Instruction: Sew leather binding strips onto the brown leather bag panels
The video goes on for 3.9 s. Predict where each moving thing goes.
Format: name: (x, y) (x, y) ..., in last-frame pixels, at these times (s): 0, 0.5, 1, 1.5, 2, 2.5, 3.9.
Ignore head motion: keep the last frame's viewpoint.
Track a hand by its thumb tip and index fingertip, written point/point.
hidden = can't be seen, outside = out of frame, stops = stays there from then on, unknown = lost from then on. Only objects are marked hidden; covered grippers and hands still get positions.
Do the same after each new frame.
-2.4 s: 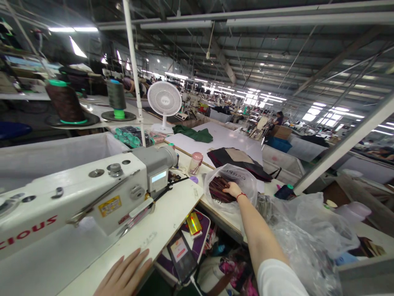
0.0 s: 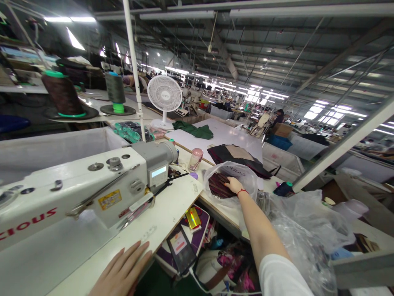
bundle of brown leather strips: hidden (229, 167) (145, 270) outside outside outside outside
left hand: (129, 274)/(152, 254) (129, 274)/(152, 254) (102, 282)/(124, 249) outside outside outside outside
right hand: (224, 183)/(225, 181) (227, 170)/(227, 169) (142, 248)/(142, 254) outside outside (46, 289)/(59, 288) (87, 259)/(83, 273)

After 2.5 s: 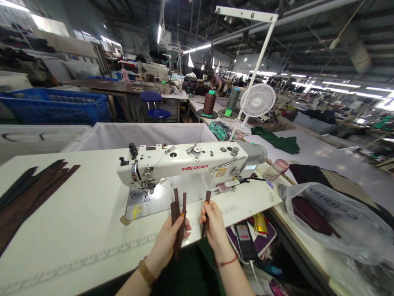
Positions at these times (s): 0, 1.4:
bundle of brown leather strips: (179, 220) (219, 219)
left hand: (186, 215)/(186, 214) (197, 228)/(199, 234)
right hand: (205, 203)/(204, 207) (224, 201)/(217, 207)

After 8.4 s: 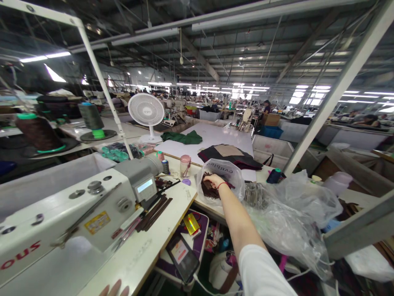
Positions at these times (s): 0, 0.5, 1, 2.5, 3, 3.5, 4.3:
bundle of brown leather strips: hidden (216, 175) (209, 208) outside (138, 257) outside outside
right hand: (204, 179)/(206, 179) (212, 171)/(213, 172) (203, 207)/(204, 209) outside (113, 243)/(118, 248) outside outside

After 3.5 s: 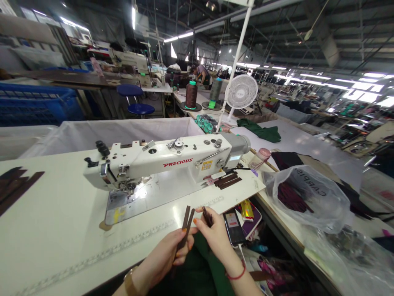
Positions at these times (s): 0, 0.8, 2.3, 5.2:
bundle of brown leather strips: (206, 220) (200, 226) (231, 184) (231, 184)
left hand: (187, 228)/(195, 235) (189, 220)/(194, 222) (193, 232)/(198, 218) (213, 230)/(217, 217)
right hand: (196, 222)/(195, 214) (194, 226)/(193, 225) (236, 239)/(238, 226) (313, 229)/(307, 228)

